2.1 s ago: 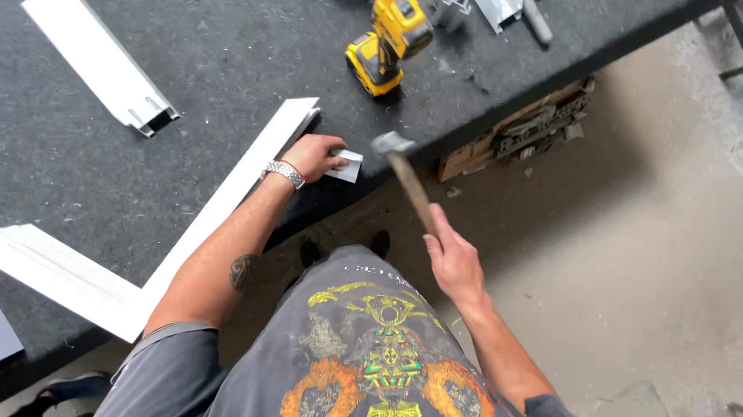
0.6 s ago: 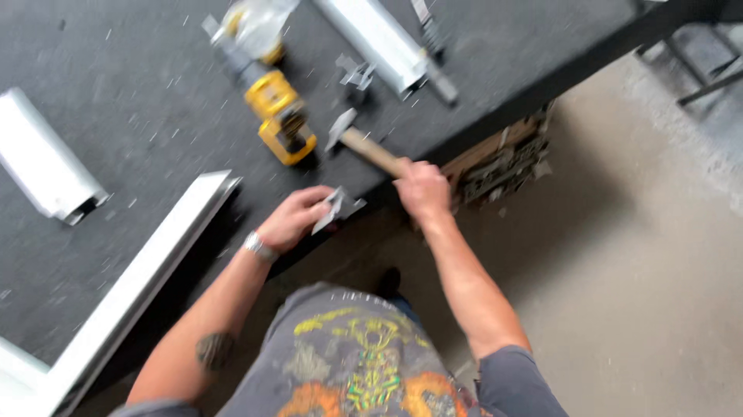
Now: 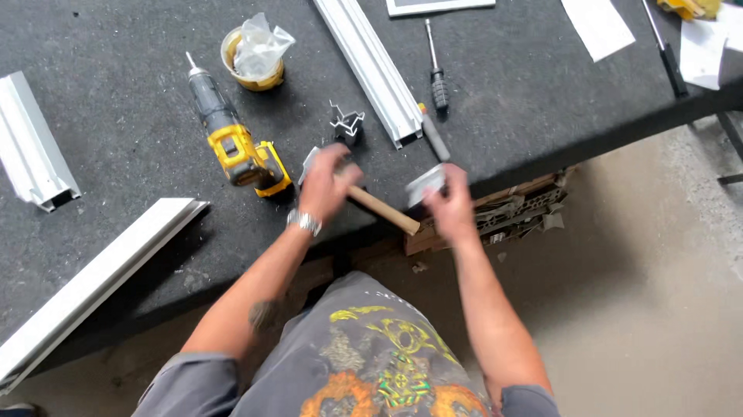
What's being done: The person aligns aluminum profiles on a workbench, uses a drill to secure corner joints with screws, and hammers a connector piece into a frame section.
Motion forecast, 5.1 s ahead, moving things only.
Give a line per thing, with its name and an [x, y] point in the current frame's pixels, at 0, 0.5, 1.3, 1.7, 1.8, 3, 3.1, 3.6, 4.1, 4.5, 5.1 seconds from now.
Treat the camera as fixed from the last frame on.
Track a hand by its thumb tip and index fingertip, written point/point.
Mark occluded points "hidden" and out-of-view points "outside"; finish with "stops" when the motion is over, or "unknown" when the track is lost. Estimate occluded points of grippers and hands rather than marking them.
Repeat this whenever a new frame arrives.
small aluminum corner connector: [426, 185] [466, 125] stops
small aluminum corner connector: [346, 123] [357, 109] [241, 251] [175, 241] [130, 246] outside outside outside outside outside outside
L-shaped white aluminum frame section: [99, 284] [99, 284] [79, 302] outside outside outside outside outside outside outside outside
left hand: [356, 169]/[347, 150] [345, 123]/[337, 105] [175, 234]/[153, 215] [56, 270]/[38, 239] outside outside outside outside outside outside outside
right hand: [420, 188]/[435, 167] [405, 156]/[420, 126] [246, 251]/[233, 226] [175, 249]/[177, 205] [131, 271]/[132, 196] outside outside outside outside outside outside

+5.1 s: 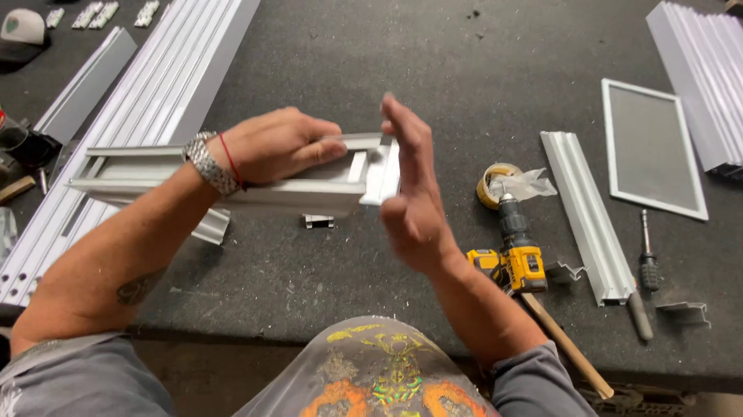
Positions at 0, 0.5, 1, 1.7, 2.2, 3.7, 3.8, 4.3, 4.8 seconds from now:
small aluminum corner connector: [383, 174] [376, 148] [396, 162] [416, 186] [426, 195] [366, 149] [350, 153] [350, 190] [358, 257]
L-shaped white aluminum frame section: [238, 176] [237, 168] [240, 168] [240, 184] [250, 186] [218, 162] [201, 163] [173, 144] [207, 228]
left hand: [342, 145]/[330, 161] [345, 131]/[316, 150] [355, 134]/[344, 155] [382, 158]/[356, 174] [391, 172]/[362, 183] [304, 155]/[330, 111] [327, 258]/[339, 118] [200, 205]/[205, 69] [222, 298]/[293, 154]
right hand: [402, 220]/[393, 102] [371, 146]/[354, 79] [418, 190]/[392, 88] [410, 214]/[403, 144] [428, 222]/[423, 155] [373, 173]/[367, 123] [360, 181]/[355, 122] [344, 212]/[340, 157] [361, 313]/[373, 225]

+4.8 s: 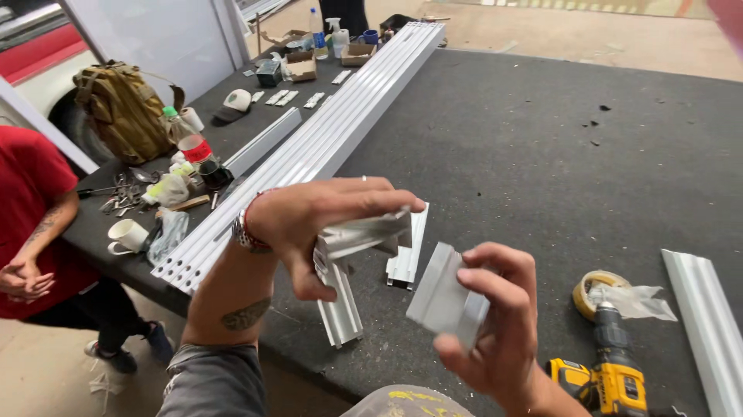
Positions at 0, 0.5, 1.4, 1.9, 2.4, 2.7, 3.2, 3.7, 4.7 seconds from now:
small aluminum corner connector: [448, 297] [453, 352] [498, 346] [511, 327] [530, 299] [498, 310] [488, 287] [495, 287] [435, 258]
L-shaped white aluminum frame section: [348, 243] [377, 295] [384, 296] [392, 286] [395, 261] [382, 270] [374, 264] [383, 259] [385, 238]
left hand: [341, 297]/[418, 206] [395, 368]/[452, 252] [422, 388]/[476, 272] [439, 366]/[485, 255] [446, 314]/[494, 207] [443, 338]/[487, 237] [446, 338]/[488, 229] [457, 329]/[492, 226] [420, 287]/[466, 199]
right hand: [442, 344]/[465, 275] outside/[462, 305] [503, 382]/[481, 324] [533, 365]/[495, 317] [568, 264]/[489, 222] [546, 305]/[525, 300] [467, 410]/[481, 310] [502, 392]/[521, 303] [421, 291]/[448, 241]

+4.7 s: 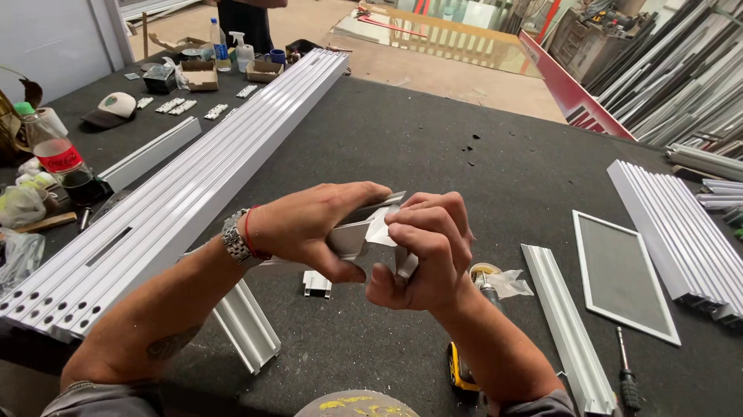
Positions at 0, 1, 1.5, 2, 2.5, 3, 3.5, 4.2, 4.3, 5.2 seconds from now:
small aluminum corner connector: [389, 235] [393, 376] [406, 374] stops
L-shaped white aluminum frame section: [325, 237] [357, 227] [350, 231] [364, 224] [357, 222] [357, 229] [341, 212] [377, 232] [377, 235] [403, 195]
left hand: [361, 279]/[395, 201] [370, 271]/[412, 208] [309, 184]/[353, 212] [342, 162]/[356, 209] [326, 172]/[352, 212] [328, 178]/[350, 224] [290, 172]/[331, 200] [345, 189]/[363, 225] [346, 196]/[366, 227] [433, 217]/[377, 130]
right hand: [371, 273]/[391, 229] [386, 387]/[398, 373] [430, 234]/[383, 215] [446, 201]/[390, 230] [436, 201]/[383, 224] [426, 203]/[379, 233] [403, 264]/[393, 258] [432, 221]/[385, 232] [434, 223]/[387, 233] [455, 225]/[439, 189]

